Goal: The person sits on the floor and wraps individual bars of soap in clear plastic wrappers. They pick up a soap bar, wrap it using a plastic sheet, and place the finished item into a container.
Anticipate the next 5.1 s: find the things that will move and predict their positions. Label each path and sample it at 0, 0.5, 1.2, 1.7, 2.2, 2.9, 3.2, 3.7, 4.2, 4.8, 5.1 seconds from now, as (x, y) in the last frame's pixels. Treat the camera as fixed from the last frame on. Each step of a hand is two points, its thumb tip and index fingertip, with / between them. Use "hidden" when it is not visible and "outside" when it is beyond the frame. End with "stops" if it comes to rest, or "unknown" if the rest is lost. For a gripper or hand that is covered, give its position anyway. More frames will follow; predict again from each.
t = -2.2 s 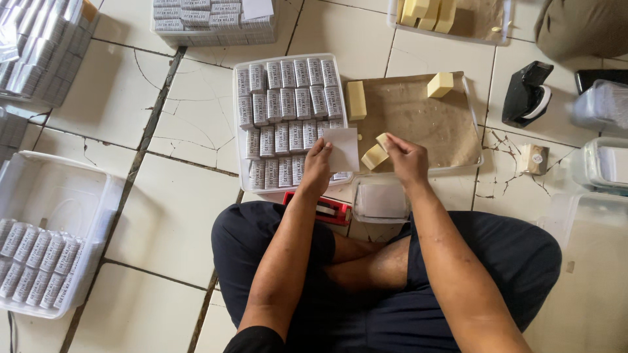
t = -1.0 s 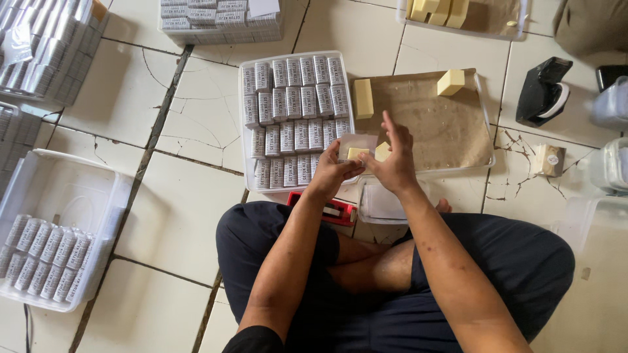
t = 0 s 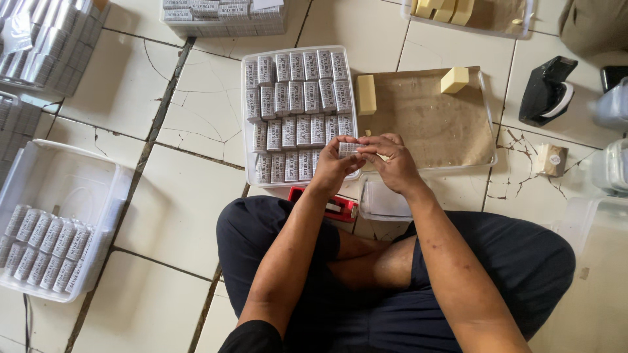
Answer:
yellow soap bar: (351, 149) (356, 148) (351, 144) (347, 143) (360, 147) (367, 150) (356, 142) (364, 148) (346, 159) (346, 159) hidden
printed wrapper sheet: (351, 149) (356, 148) (351, 144) (347, 143) (360, 147) (367, 150) (356, 142) (364, 148) (346, 159) (346, 159) hidden
printed wrapper sheet: hidden hidden hidden hidden hidden hidden hidden hidden (380, 196) (382, 178) (360, 144)
left hand: (362, 154)/(354, 139) (358, 154)/(353, 139) (351, 149)/(345, 135) (347, 148)/(341, 134) (361, 154)/(355, 139) (366, 155)/(361, 142) (355, 147)/(348, 135) (362, 149)/(351, 130) (326, 157)/(321, 155) (337, 143)/(333, 133) (359, 147)/(359, 138)
right hand: (361, 155)/(358, 151) (362, 160)/(358, 153) (352, 210)/(348, 207) (368, 213)/(369, 213) (369, 154)/(375, 137) (368, 148)/(376, 135) (369, 157)/(373, 134) (367, 152)/(368, 149) (385, 193)/(387, 195) (395, 172)/(392, 170) (382, 141)/(386, 130)

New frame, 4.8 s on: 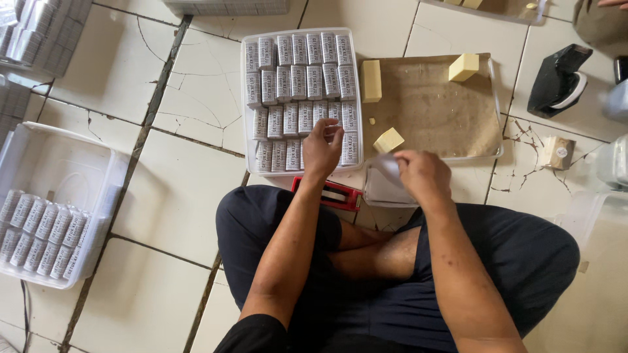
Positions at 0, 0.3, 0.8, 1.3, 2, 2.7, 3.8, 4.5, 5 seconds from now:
yellow soap bar: hidden hidden (397, 129) (361, 141) (366, 141) (356, 141) (363, 141) (357, 136) (365, 143)
printed wrapper sheet: (387, 169) (365, 134) (352, 139) (361, 142) (367, 137) (356, 141) (363, 141) (357, 136) (365, 143)
left hand: (341, 132)/(337, 122) (365, 137)/(365, 127) (340, 133)/(341, 120) (347, 135)/(348, 127) (370, 150)/(363, 126) (365, 147)/(360, 130) (363, 144)/(358, 129) (357, 141)/(352, 125) (364, 149)/(360, 133)
right hand: (400, 163)/(396, 160) (388, 131)/(392, 119) (396, 129)/(401, 121) (359, 171)/(358, 143) (371, 157)/(364, 143) (367, 147)/(364, 143) (393, 144)/(388, 127) (374, 201)/(375, 201) (372, 152)/(375, 143)

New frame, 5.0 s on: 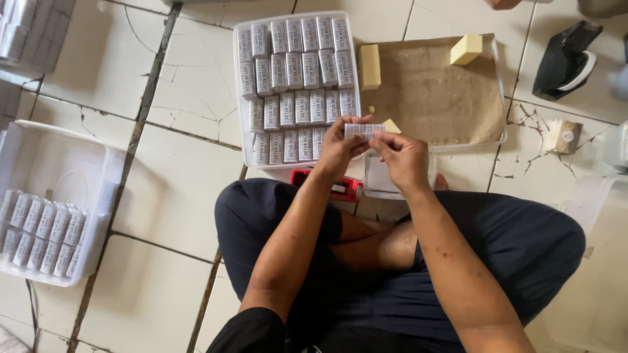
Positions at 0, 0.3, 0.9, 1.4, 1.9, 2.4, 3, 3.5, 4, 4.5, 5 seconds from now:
yellow soap bar: (364, 130) (368, 129) (369, 131) (364, 123) (340, 124) (334, 139) hidden hidden hidden hidden hidden
yellow soap bar: hidden hidden hidden hidden hidden hidden hidden (383, 131) (359, 130) (363, 129) (357, 127)
printed wrapper sheet: (364, 130) (368, 129) (369, 131) (364, 123) (340, 124) (334, 139) hidden hidden hidden hidden hidden
printed wrapper sheet: hidden hidden hidden hidden hidden (382, 173) (382, 142) (348, 120) (360, 128) (362, 124) (357, 127)
left hand: (363, 136)/(358, 120) (368, 136)/(362, 119) (369, 136)/(364, 121) (371, 132)/(360, 111) (341, 129)/(332, 116) (331, 139)/(326, 140) (360, 122)/(351, 105) (347, 116)/(339, 106) (345, 120)/(344, 113) (365, 138)/(357, 112) (363, 132)/(356, 116)
right hand: (372, 139)/(374, 130) (380, 136)/(383, 116) (373, 120)/(379, 114) (375, 130)/(382, 131) (386, 145)/(389, 139) (387, 168)/(385, 166) (393, 137)/(394, 129) (382, 132)/(390, 120) (359, 141)/(356, 131) (371, 141)/(364, 122) (364, 136)/(361, 130)

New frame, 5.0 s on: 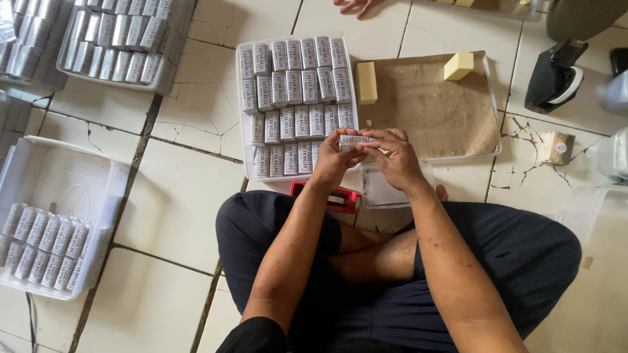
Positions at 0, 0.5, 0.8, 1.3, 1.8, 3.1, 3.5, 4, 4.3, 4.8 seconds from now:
yellow soap bar: (355, 141) (354, 143) (353, 144) (355, 143) (358, 144) (354, 140) (365, 142) (368, 146) (360, 138) (374, 141)
printed wrapper sheet: (355, 141) (354, 143) (353, 144) (355, 143) (358, 144) (354, 140) (365, 142) (368, 147) (360, 138) (374, 141)
left hand: (361, 146)/(354, 130) (364, 151)/(357, 134) (363, 148)/(356, 133) (363, 149)/(355, 132) (359, 146)/(354, 132) (354, 144)/(349, 129) (366, 149)/(360, 133) (370, 151)/(364, 138) (358, 144)/(351, 132) (362, 158)/(367, 119)
right hand: (362, 149)/(359, 144) (363, 144)/(362, 139) (362, 149)/(359, 145) (363, 154)/(360, 148) (377, 147)/(387, 114) (376, 184)/(378, 181) (376, 150)/(382, 131) (375, 141)/(383, 130) (362, 148)/(378, 123) (376, 143)/(377, 142)

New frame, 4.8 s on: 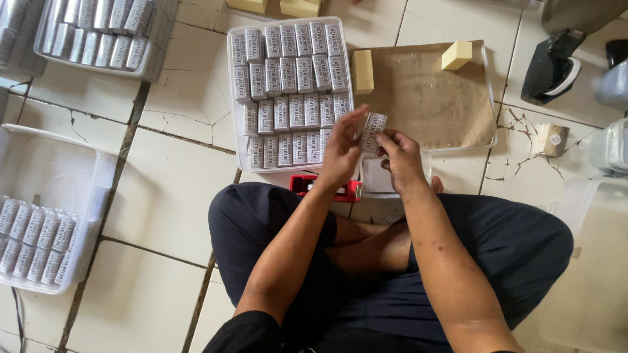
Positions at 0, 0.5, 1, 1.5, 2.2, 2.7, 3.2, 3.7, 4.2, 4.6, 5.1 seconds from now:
yellow soap bar: (372, 132) (312, 146) stops
yellow soap bar: hidden hidden hidden hidden (379, 127) (380, 123) (367, 115) (350, 135) (351, 134) (355, 131) (348, 134)
printed wrapper sheet: (372, 132) (312, 146) stops
printed wrapper sheet: hidden (378, 175) (381, 173) (359, 127) (335, 119) (336, 124) (342, 129) (352, 129) (349, 134) (353, 133) (348, 134)
left hand: (360, 150)/(365, 110) (305, 145)/(295, 140) (313, 130)/(304, 124) (358, 129)/(356, 117) (332, 117)/(327, 108) (333, 120)/(329, 108) (329, 121)/(329, 115) (349, 126)/(349, 112) (358, 140)/(354, 121) stops
right hand: (374, 135)/(375, 133) (389, 172)/(390, 171) (392, 164)/(392, 160) (376, 135)/(379, 119) (376, 133)/(381, 120) (377, 128)/(381, 115) (365, 123)/(369, 111) (357, 150)/(352, 137) (357, 135)/(359, 128) (362, 138)/(358, 121) (357, 140)/(353, 134)

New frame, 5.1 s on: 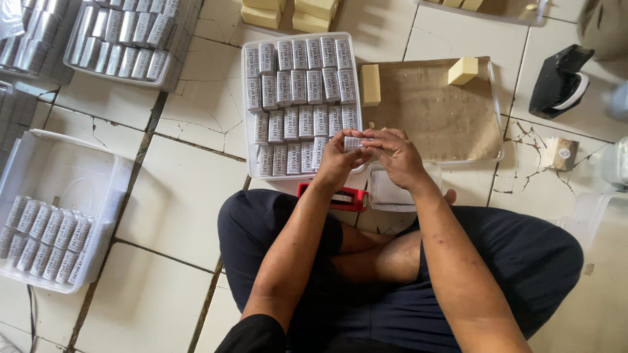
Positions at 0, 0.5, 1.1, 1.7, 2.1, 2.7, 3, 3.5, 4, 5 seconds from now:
yellow soap bar: (356, 143) (361, 143) (357, 139) (356, 141) (359, 142) (372, 145) (372, 148) (362, 136) (367, 142) (304, 155)
printed wrapper sheet: (356, 143) (361, 143) (357, 139) (356, 141) (359, 142) (372, 145) (372, 148) (362, 136) (367, 142) (304, 155)
printed wrapper sheet: hidden hidden hidden hidden hidden hidden hidden hidden (384, 186) (391, 150)
left hand: (367, 147)/(359, 132) (366, 147)/(361, 132) (357, 143)/(352, 129) (357, 145)/(353, 131) (359, 147)/(355, 133) (373, 152)/(366, 138) (374, 151)/(366, 138) (363, 142)/(355, 128) (367, 144)/(358, 128) (352, 131)/(343, 118)
right hand: (365, 149)/(361, 143) (368, 157)/(364, 147) (372, 197)/(365, 177) (376, 204)/(378, 204) (379, 183)/(380, 183) (380, 149)/(386, 134) (377, 147)/(387, 134) (375, 148)/(385, 139) (369, 146)/(372, 143) (404, 147)/(409, 142)

